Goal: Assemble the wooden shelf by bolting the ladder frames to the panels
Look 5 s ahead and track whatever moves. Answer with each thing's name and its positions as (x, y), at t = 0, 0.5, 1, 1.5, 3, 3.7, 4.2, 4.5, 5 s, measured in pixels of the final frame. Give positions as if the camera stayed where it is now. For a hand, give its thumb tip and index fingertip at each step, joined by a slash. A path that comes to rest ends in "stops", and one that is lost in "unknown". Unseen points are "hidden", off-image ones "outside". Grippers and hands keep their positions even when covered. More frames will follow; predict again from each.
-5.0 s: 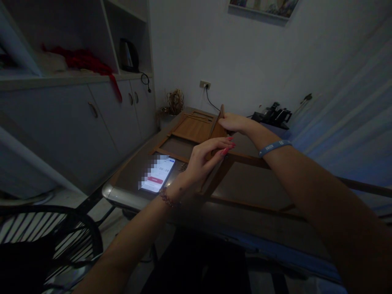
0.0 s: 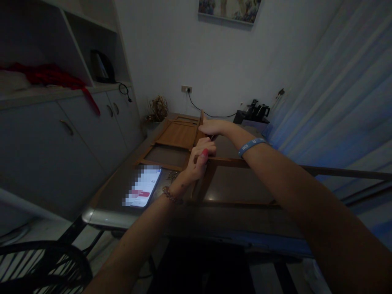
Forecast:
wooden ladder frame: (312, 171) (311, 170) (314, 172) (323, 171) (312, 165) (309, 166) (304, 167) (302, 167) (301, 167)
wooden shelf panel: (200, 139) (199, 138) (200, 136) (203, 134) (207, 131) (203, 132) (200, 132) stops
metal hex key: hidden hidden hidden hidden hidden (254, 206) (213, 172) stops

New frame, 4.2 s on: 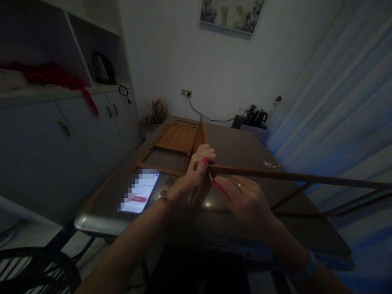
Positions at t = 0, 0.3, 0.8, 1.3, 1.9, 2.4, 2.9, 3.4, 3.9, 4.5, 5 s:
metal hex key: (212, 179) (211, 177) (211, 176) (212, 175) (221, 171) (212, 165) (197, 169) (206, 174) (207, 173) stops
right hand: (215, 185)/(214, 183) (215, 183)/(213, 182) (220, 181)/(213, 178) (216, 176)/(215, 177) (214, 171)/(223, 173) (209, 169)/(211, 171) (203, 173)/(198, 166) (202, 180)/(194, 173) (208, 164)/(209, 146) (207, 177)/(210, 179) (207, 175)/(209, 181)

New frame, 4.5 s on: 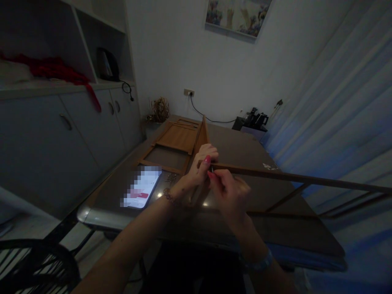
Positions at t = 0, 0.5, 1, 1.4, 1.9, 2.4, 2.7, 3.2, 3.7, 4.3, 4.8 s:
metal hex key: (212, 171) (212, 172) (211, 172) (211, 172) (212, 171) (213, 170) (214, 170) (215, 175) (212, 176) (199, 173) (218, 171)
left hand: (208, 159)/(210, 168) (208, 160)/(210, 167) (209, 161)/(211, 168) (208, 160)/(211, 168) (209, 162)/(211, 168) (206, 161)/(216, 153) (209, 164)/(216, 155) (202, 157)/(210, 153) (206, 158)/(213, 156) stops
right hand: (210, 175)/(213, 178) (210, 174)/(212, 180) (205, 180)/(205, 177) (222, 185)/(208, 178) (214, 178)/(212, 181) (207, 173)/(200, 162) (208, 176)/(209, 159) (222, 174)/(216, 167) (209, 181)/(211, 175) (206, 169)/(207, 173) (217, 168)/(223, 165)

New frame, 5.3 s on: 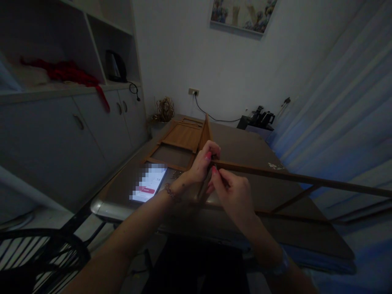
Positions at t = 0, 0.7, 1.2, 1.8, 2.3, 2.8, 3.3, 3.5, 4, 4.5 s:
wooden ladder frame: (308, 180) (314, 182) (315, 183) (314, 182) (312, 180) (316, 180) stops
metal hex key: (214, 169) (215, 168) (216, 168) (217, 168) (216, 173) (214, 169) (203, 177) (213, 156) (223, 171) (216, 173)
right hand: (213, 171)/(215, 186) (218, 179)/(212, 172) (210, 172)/(214, 173) (217, 170)/(223, 156) (215, 178)/(220, 185) (210, 176)/(216, 171) (207, 170)/(213, 170) (210, 160)/(213, 155) (222, 171)/(229, 165) (219, 176)/(222, 181)

